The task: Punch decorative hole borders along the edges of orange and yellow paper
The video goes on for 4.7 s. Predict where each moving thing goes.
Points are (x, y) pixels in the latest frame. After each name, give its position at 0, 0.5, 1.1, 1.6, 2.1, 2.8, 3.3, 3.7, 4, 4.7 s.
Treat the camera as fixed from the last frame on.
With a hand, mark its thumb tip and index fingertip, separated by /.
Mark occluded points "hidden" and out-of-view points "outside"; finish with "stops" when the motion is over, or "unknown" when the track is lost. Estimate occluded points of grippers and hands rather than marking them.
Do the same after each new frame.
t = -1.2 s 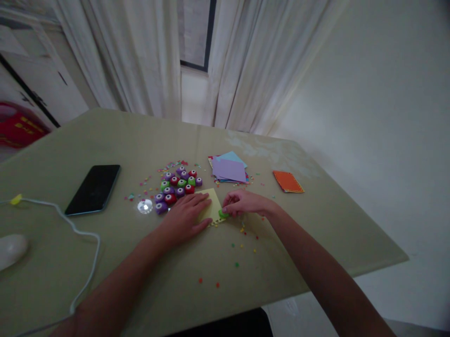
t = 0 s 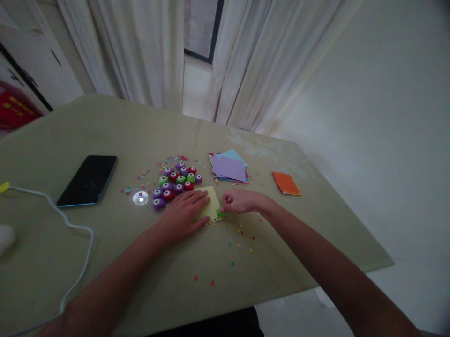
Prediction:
green craft punch: (220, 213) (220, 213) (249, 203) (251, 200) hidden hidden hidden hidden hidden hidden
purple craft punch: (198, 178) (198, 178) (198, 178) (198, 177) (228, 199) (226, 206) (227, 202) stops
right hand: (220, 212)/(228, 209) (218, 213)/(228, 209) (248, 200)/(256, 195) (197, 183)/(191, 175) (225, 202)/(226, 196) (226, 212)/(227, 206) (224, 209)/(231, 204) (226, 205)/(227, 199) stops

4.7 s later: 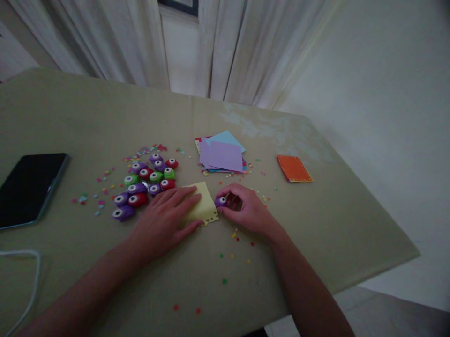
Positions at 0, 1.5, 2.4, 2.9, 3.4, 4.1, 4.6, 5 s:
purple craft punch: (221, 202) (214, 208) (214, 207) (213, 210) (213, 209) (214, 208) (213, 208) (237, 201)
right hand: (219, 209)/(217, 199) (215, 210)/(212, 205) (215, 202)/(215, 197) (210, 209)/(213, 204) (211, 206)/(215, 204) (210, 205)/(225, 208) (210, 206)/(225, 210) (234, 192)/(241, 192)

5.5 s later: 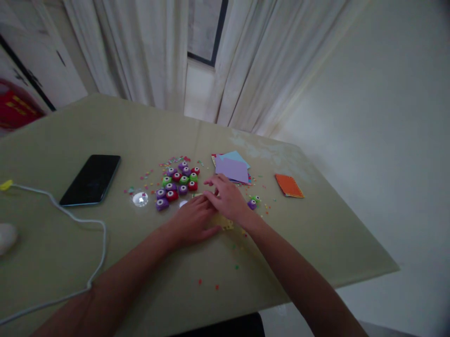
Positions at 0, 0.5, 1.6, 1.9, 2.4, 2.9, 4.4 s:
red craft punch: (193, 186) (226, 187) (234, 200) (233, 201) (232, 202) (230, 205) (227, 205)
yellow paper sheet: (216, 214) (214, 208) stops
left hand: (220, 227)/(221, 209) (218, 223)/(220, 200) (217, 216)/(217, 196) stops
right hand: (206, 190)/(203, 185) (226, 189)/(221, 186) (235, 205)/(231, 201) (233, 205)/(231, 201) (232, 206)/(230, 202) (233, 209)/(229, 205) (231, 200)/(230, 201)

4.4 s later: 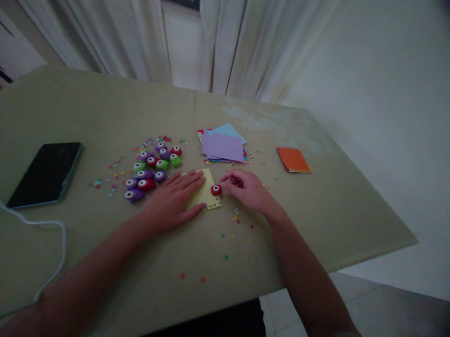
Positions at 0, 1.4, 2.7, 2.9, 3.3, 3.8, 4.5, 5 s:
red craft punch: (216, 189) (215, 190) (215, 190) (215, 190) (215, 189) (238, 185) stops
green craft punch: (176, 161) (176, 161) (176, 161) (176, 161) (176, 161) (176, 161) (196, 158) (228, 177)
right hand: (220, 184)/(220, 184) (214, 186)/(218, 185) (213, 188)/(227, 189) (212, 187)/(227, 188) (214, 185)/(224, 185) (240, 181)/(242, 178) (192, 162)/(188, 156) (231, 181)/(222, 171)

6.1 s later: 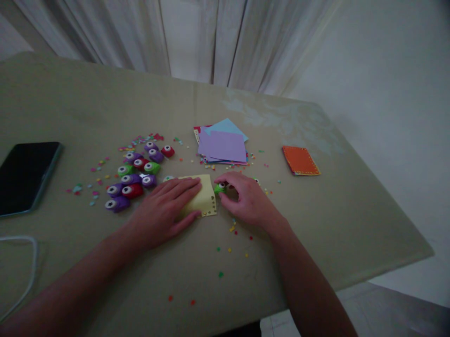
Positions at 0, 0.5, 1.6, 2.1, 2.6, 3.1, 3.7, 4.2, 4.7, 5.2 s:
green craft punch: (219, 188) (217, 192) (213, 194) stops
right hand: (223, 193)/(213, 184) (219, 197)/(209, 186) (214, 198)/(210, 192) (215, 197)/(209, 191) (218, 187)/(213, 183) (222, 180)/(218, 178) (210, 190)/(208, 192) (209, 192)/(209, 192) (219, 183)/(222, 184) (207, 191)/(216, 188)

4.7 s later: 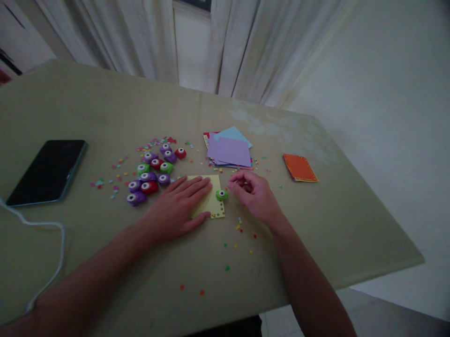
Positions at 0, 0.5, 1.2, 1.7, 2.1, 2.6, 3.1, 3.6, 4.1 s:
green craft punch: (221, 195) (221, 193) (221, 194) (220, 195) (221, 193) (221, 193) (241, 194) (260, 195) (260, 195)
red craft punch: (180, 153) (180, 153) (180, 153) (180, 153) (180, 153) (180, 153) (180, 153) (193, 156) (226, 186)
right hand: (228, 183)/(230, 184) (217, 190)/(224, 188) (216, 194)/(221, 190) (216, 193)/(221, 191) (216, 193)/(225, 191) (213, 194)/(226, 192) (225, 180)/(220, 173) (191, 157)/(186, 154) (221, 188)/(221, 186)

